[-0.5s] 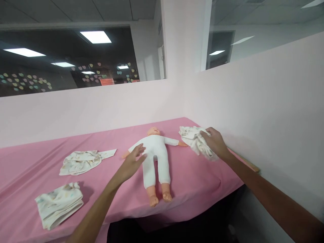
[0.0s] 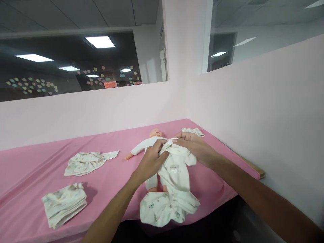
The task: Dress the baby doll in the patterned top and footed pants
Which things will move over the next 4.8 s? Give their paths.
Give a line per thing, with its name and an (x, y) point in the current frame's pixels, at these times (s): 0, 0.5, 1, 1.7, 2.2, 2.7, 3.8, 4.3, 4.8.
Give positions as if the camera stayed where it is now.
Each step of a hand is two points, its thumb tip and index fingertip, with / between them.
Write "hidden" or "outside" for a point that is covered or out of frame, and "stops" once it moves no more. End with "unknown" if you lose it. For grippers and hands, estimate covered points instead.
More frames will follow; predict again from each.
white patterned baby top: (172, 184) (163, 176) (174, 191) (167, 179) (154, 166) (181, 177) (142, 214) (144, 231) (128, 240)
left hand: (168, 148)/(170, 144) (151, 134)/(151, 135) (164, 152)/(164, 139) (140, 137)/(139, 134) (126, 114)/(122, 112) (165, 123)/(164, 112) (134, 181)/(143, 183) (132, 209)/(143, 208) (119, 223)/(125, 219)
right hand: (173, 138)/(173, 141) (170, 161)/(171, 158) (173, 140)/(171, 145) (175, 153)/(172, 153) (176, 152)/(173, 151) (165, 147)/(163, 150) (173, 193)/(173, 196) (164, 201)/(160, 206) (153, 232)/(151, 218)

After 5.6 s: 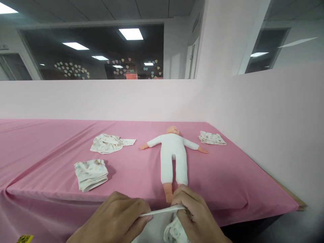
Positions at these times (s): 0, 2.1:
white patterned baby top: (163, 227) (140, 170)
left hand: (146, 215)/(149, 213) (128, 141)/(124, 146)
right hand: (184, 205)/(178, 213) (165, 133)/(168, 135)

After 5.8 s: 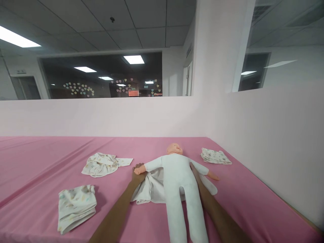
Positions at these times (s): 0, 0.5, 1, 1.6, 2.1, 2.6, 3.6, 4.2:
baby doll with white cloth body: (178, 174) (178, 175) (177, 175) (177, 172) (178, 173) (180, 176) (186, 181) (176, 177)
white patterned baby top: (156, 187) (156, 187) (157, 186) (151, 183) (150, 179) (156, 166) (167, 172) (194, 185)
left hand: (144, 169)/(145, 167) (143, 171)/(144, 168) (144, 170)/(144, 169) (140, 157)/(140, 158) (148, 148)/(150, 146) (160, 179)/(167, 175) (195, 166)/(194, 163) (200, 174)/(198, 165)

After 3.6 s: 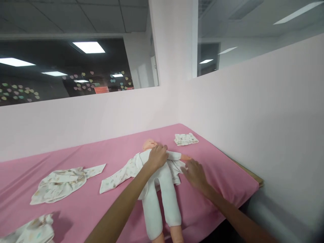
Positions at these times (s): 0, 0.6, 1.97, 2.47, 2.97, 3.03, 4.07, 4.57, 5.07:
baby doll with white cloth body: (157, 169) (150, 168) (146, 169) (146, 170) (147, 173) stops
white patterned baby top: (142, 165) (169, 169) (172, 170) (173, 170) (165, 167) (163, 165) (145, 177) (143, 173) (143, 176)
left hand: (166, 152)/(166, 149) (173, 158)/(171, 150) (176, 155)/(173, 154) (169, 156)/(170, 156) (132, 170)/(128, 165) (130, 172)/(129, 169) (141, 156)/(138, 160) (141, 152)/(143, 152) (143, 153)/(146, 153)
right hand: (183, 168)/(185, 171) (190, 169)/(186, 169) (182, 148)/(183, 150) (173, 158)/(172, 158) (163, 174)/(163, 176) (159, 174)/(156, 174) (154, 156)/(152, 157) (148, 148)/(146, 151) (148, 149)/(147, 152)

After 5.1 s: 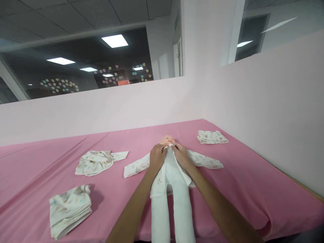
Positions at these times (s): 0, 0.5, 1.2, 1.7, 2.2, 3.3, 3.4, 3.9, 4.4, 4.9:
left hand: (164, 148)/(167, 148) (165, 148)/(166, 149) (164, 149)/(167, 149) (160, 156)/(161, 159) (163, 157)/(165, 160) (163, 156)/(166, 158) (163, 156)/(166, 158) (165, 157)/(166, 161) (165, 157)/(167, 162) (164, 161)/(166, 163)
right hand: (171, 145)/(169, 147) (170, 145)/(167, 145) (167, 149)/(163, 150) (178, 158)/(175, 158) (176, 155)/(176, 151) (174, 159)/(173, 160) (175, 160)/(174, 163) (171, 157)/(170, 159) (171, 157)/(169, 156) (170, 162)/(166, 159)

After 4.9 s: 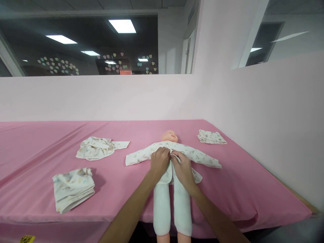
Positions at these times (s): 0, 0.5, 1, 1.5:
right hand: (174, 155)/(170, 152) (173, 158)/(167, 158) (178, 162)/(173, 159) (178, 164)/(173, 161)

